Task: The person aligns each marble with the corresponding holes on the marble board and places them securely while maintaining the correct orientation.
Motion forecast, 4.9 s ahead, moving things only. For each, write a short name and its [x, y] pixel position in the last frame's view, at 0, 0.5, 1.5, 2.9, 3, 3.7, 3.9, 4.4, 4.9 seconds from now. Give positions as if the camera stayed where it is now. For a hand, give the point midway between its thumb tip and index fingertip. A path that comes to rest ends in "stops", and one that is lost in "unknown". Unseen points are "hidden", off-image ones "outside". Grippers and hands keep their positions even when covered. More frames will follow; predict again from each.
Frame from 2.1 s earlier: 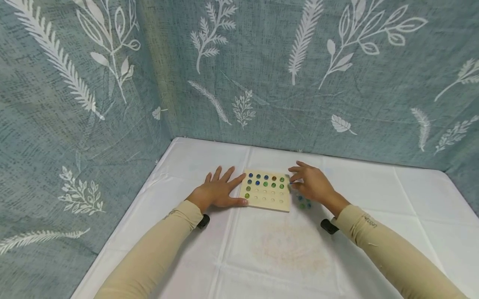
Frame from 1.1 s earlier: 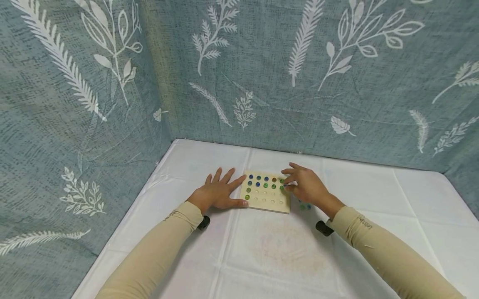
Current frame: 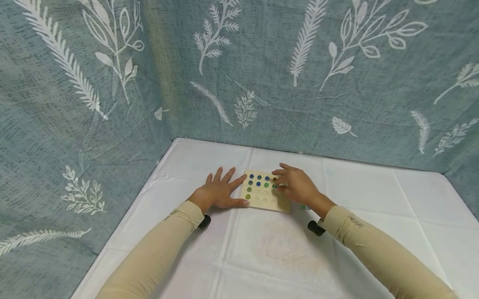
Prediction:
blue glass marble: [274, 187] [270, 188] [265, 189] stops
right hand: [265, 187] [261, 187] [256, 187] [255, 190] [255, 191] [253, 191] [254, 191] [256, 191] [270, 190]

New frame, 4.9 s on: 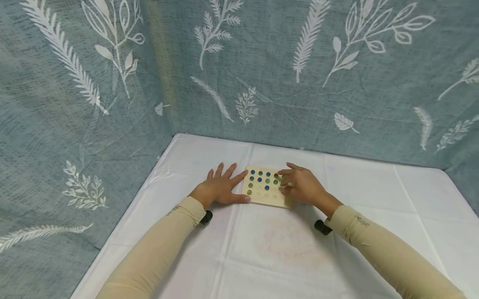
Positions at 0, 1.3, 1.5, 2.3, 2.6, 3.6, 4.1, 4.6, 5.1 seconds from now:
right hand: [271, 187] [298, 201] [298, 201] [298, 200] [299, 200] [300, 197] [301, 196] unknown

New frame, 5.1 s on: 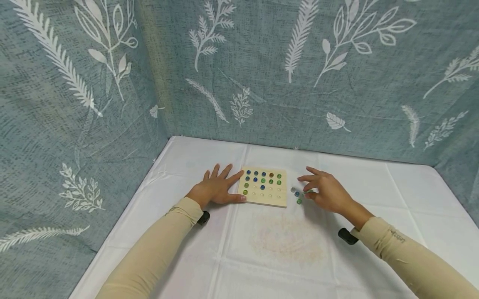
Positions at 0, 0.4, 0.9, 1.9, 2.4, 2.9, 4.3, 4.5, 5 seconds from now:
dark green glass marble: [304, 193] [301, 193] [298, 193] [295, 192] [292, 191] [288, 191] [281, 190] stops
right hand: [293, 192] [291, 192] [287, 192] [284, 191] [280, 191] [277, 190] [271, 189] [270, 189] [267, 190]

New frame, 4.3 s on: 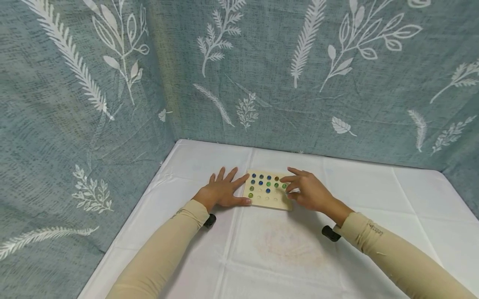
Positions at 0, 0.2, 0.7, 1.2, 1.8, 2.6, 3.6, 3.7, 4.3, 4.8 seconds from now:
dark green glass marble: [287, 194] [286, 193] [283, 193] [281, 193] [278, 194] [274, 195] [274, 198] stops
right hand: [276, 193] [275, 192] [272, 193] [271, 193] [268, 193] [264, 194] [264, 197] [264, 197] [265, 197] [279, 195]

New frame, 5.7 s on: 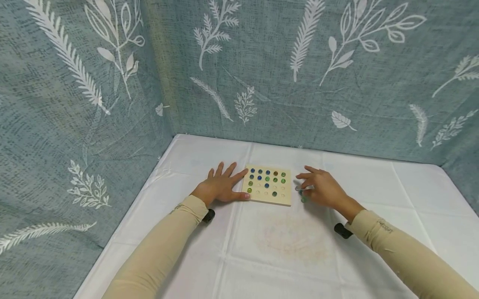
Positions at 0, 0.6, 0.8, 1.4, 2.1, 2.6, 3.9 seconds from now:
blue glass marble: [301, 192] [299, 191] [299, 191] [299, 189] [296, 186] [293, 185] [286, 183]
right hand: [291, 190] [288, 191] [288, 191] [287, 189] [285, 188] [282, 186] [276, 185]

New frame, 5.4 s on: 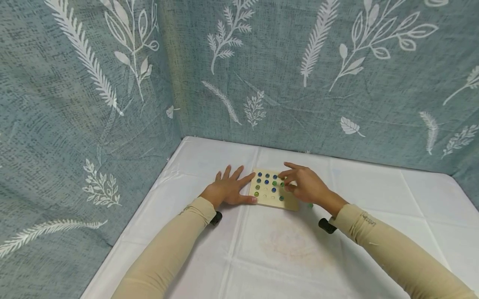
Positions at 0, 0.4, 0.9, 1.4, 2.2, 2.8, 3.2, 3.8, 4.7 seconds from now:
blue glass marble: [284, 185] [282, 185] [279, 185] [276, 185] [272, 186] [271, 185] [269, 185] [268, 184] [264, 182]
right hand: [274, 186] [272, 186] [270, 188] [265, 186] [264, 187] [261, 186] [260, 185] [258, 184] [256, 183]

